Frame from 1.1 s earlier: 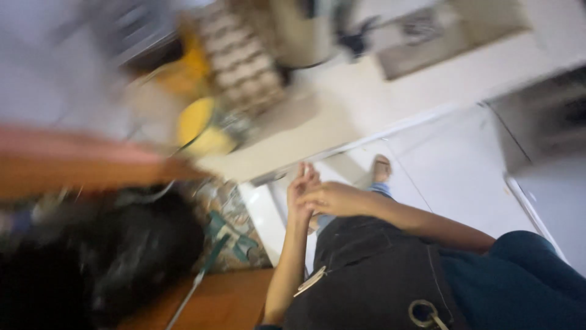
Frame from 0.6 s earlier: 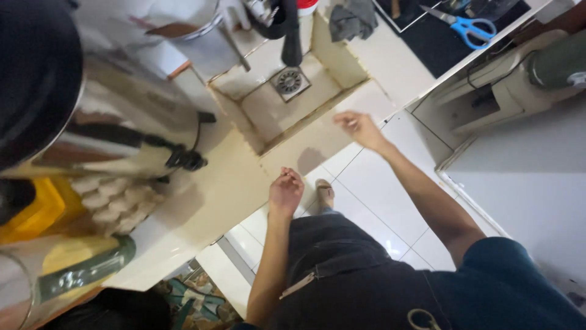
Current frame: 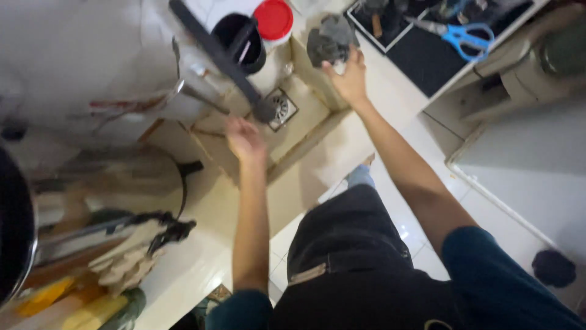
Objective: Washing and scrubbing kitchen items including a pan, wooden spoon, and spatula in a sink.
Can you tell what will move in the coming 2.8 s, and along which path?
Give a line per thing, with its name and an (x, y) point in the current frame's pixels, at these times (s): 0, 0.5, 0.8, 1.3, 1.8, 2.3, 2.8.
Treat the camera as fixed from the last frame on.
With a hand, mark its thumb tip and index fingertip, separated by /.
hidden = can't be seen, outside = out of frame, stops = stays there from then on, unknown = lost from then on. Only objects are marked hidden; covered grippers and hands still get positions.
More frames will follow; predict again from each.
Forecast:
dark gray cloth: (331, 41) (341, 48) (382, 93) (396, 89) (392, 85) (385, 67) hidden
left hand: (231, 121)/(233, 123) (297, 130)/(296, 130) (329, 76)/(330, 69) (345, 19)/outside (347, 32)/(342, 2) (364, 32)/(358, 1) (375, 25)/(371, 5)
right hand: (324, 65)/(352, 45) (331, 80)/(329, 50) (373, 122)/(378, 93) (376, 121)/(387, 85) (375, 116)/(387, 80) (372, 97)/(384, 60) (349, 56)/(358, 20)

